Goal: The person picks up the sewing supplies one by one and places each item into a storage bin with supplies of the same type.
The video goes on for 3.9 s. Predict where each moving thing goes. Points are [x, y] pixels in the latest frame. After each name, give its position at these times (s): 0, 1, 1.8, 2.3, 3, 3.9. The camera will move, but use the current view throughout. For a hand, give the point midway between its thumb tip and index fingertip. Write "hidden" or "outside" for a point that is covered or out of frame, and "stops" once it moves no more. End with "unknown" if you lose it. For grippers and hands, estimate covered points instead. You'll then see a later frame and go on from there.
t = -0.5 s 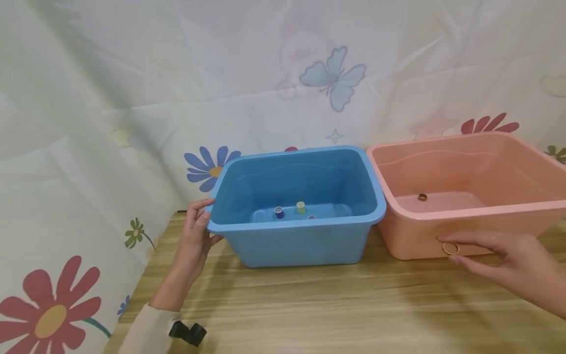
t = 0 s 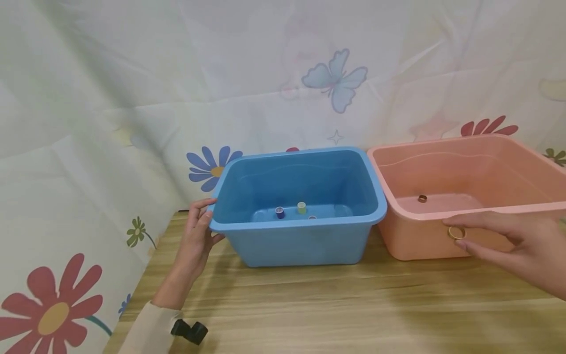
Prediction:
gold metal thimble ring: [456, 232] [483, 184] [483, 165] [474, 153] [466, 129] [460, 113]
right hand: [439, 231] [464, 183] [468, 163] [461, 152] [456, 130] [447, 118]

